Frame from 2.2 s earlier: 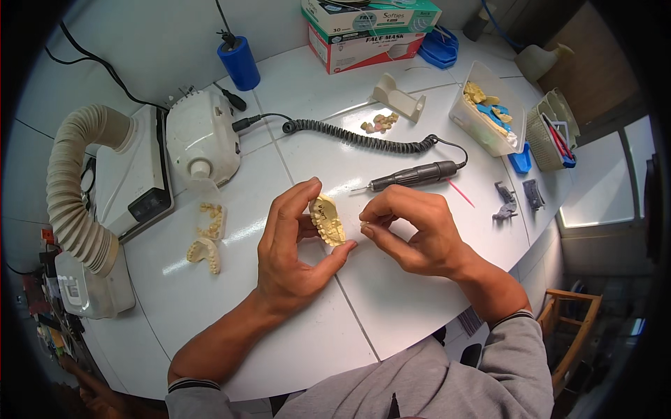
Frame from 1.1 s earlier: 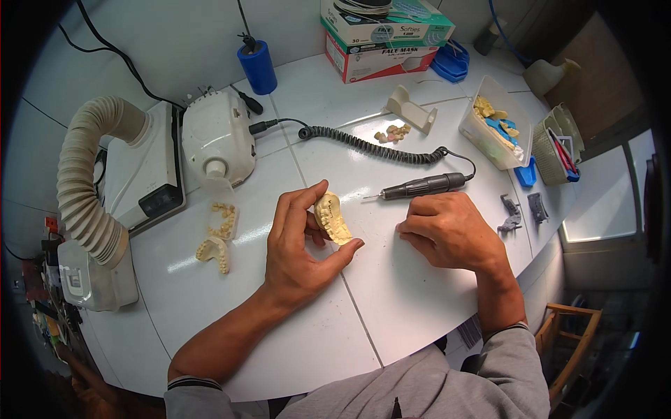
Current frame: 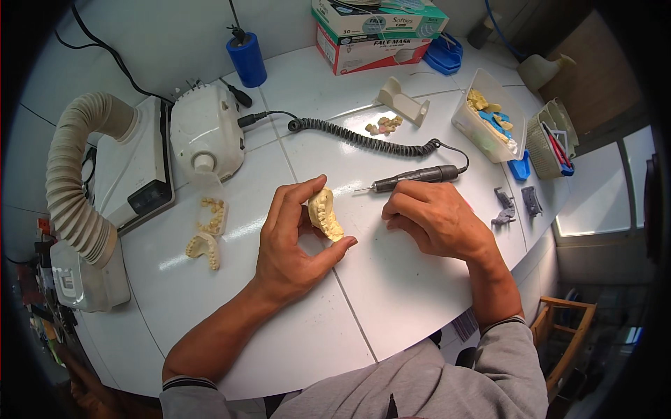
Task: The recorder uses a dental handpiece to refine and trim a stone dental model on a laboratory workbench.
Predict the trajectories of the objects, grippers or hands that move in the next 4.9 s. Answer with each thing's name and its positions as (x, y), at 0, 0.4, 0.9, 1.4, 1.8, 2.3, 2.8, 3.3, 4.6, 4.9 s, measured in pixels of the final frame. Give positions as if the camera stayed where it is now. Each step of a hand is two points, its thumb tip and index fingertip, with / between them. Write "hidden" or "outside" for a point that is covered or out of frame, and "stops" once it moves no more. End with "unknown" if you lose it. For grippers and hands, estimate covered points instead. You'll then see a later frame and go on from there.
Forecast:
yellow stone dental model: (325, 215) (326, 221) (336, 226) (337, 226) (336, 228) (334, 230) (331, 237) (333, 238) (334, 230) (329, 222)
tiny tooth crown: hidden (389, 217) (358, 236) (351, 235) (348, 236) (346, 238) (342, 242) (345, 240) (350, 234) (361, 226)
left hand: (345, 241)/(317, 175) (352, 248)/(322, 184) (362, 262)/(335, 178) (352, 250)/(342, 178) (348, 251)/(344, 186) (348, 249)/(344, 188) (345, 248)/(343, 205) (341, 246)/(345, 204) (341, 244)/(339, 184) (346, 250)/(321, 185)
right hand: (393, 222)/(395, 219) (392, 219)/(384, 211) (364, 239)/(355, 225) (356, 237)/(348, 226) (357, 238)/(353, 227) (355, 241)/(349, 230) (347, 248)/(347, 237) (350, 246)/(355, 234) (354, 241)/(356, 228) (363, 232)/(361, 218)

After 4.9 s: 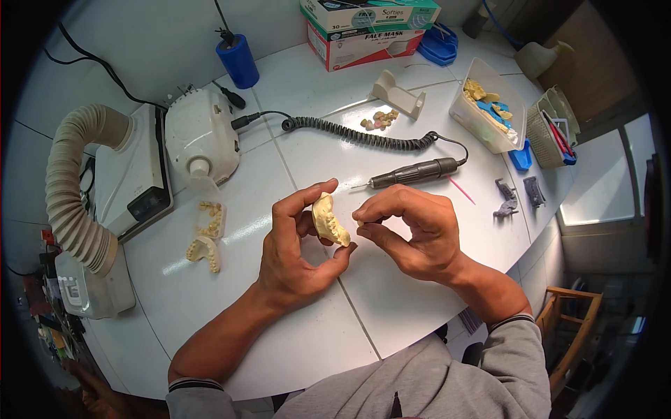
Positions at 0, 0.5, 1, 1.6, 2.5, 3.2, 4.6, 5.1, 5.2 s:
yellow stone dental model: (329, 220) (347, 253) (348, 264) (350, 269) (346, 253) (340, 251) (343, 246) (345, 241) (346, 240)
left hand: (347, 248)/(319, 183) (347, 289)/(364, 219) (347, 300)/(360, 249) (350, 301)/(358, 257) (343, 278)/(354, 230) (335, 265)/(354, 231) (342, 285)/(353, 217) (347, 276)/(352, 212) (346, 275)/(351, 211)
right hand: (363, 229)/(360, 215) (362, 251)/(364, 242) (362, 259)/(354, 245) (365, 261)/(343, 242) (360, 256)/(357, 239) (356, 250)/(353, 240) (357, 252)/(358, 247) (357, 243)/(362, 225) (358, 242)/(365, 219)

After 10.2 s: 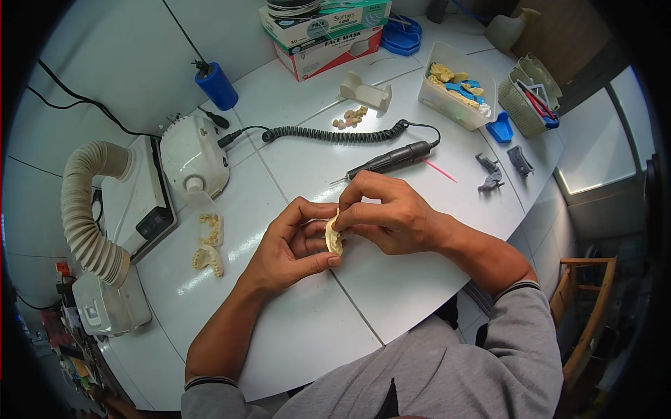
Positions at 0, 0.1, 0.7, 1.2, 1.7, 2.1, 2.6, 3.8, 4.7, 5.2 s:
yellow stone dental model: (333, 234) (333, 234) (333, 218) (327, 206) (295, 192) (299, 189) (307, 189) (306, 202) (301, 199) (303, 205)
left hand: (336, 260)/(332, 213) (336, 260)/(332, 213) (324, 241)/(327, 200) (316, 222)/(323, 189) (304, 196)/(295, 174) (303, 197)/(301, 171) (290, 189)/(301, 170) (308, 203)/(290, 162) (328, 222)/(288, 170) (330, 230)/(288, 175)
right hand: (345, 231)/(340, 226) (345, 230)/(341, 225) (358, 197)/(359, 190) (397, 148)/(398, 146) (450, 183)/(450, 180) (460, 164)/(459, 161) (453, 160)/(451, 157) (421, 199)/(417, 195) (388, 163)/(378, 155) (380, 189)/(371, 166)

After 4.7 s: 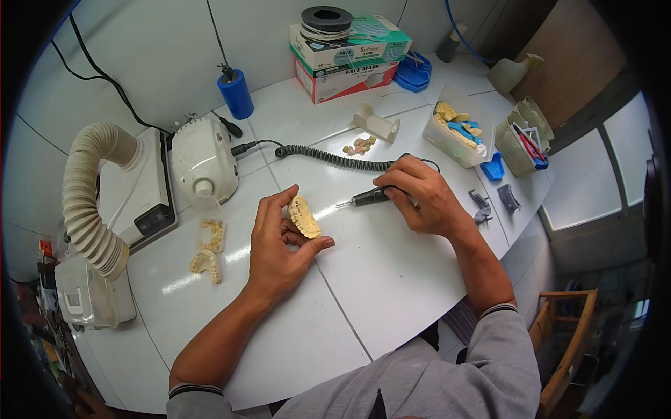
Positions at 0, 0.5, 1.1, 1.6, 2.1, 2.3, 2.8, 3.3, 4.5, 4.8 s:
yellow stone dental model: (304, 217) (306, 223) (315, 226) stops
black dental handpiece: (384, 194) (383, 198) (373, 211) (371, 211) (371, 211) (372, 211) (372, 212) stops
left hand: (327, 241)/(295, 187) (329, 249)/(295, 192) (338, 253)/(307, 196) (329, 249)/(308, 195) (335, 254)/(308, 195) (334, 254)/(307, 195) stops
right hand: (389, 192)/(381, 184) (379, 215)/(373, 193) (361, 226)/(359, 207) (358, 224)/(356, 206) unknown

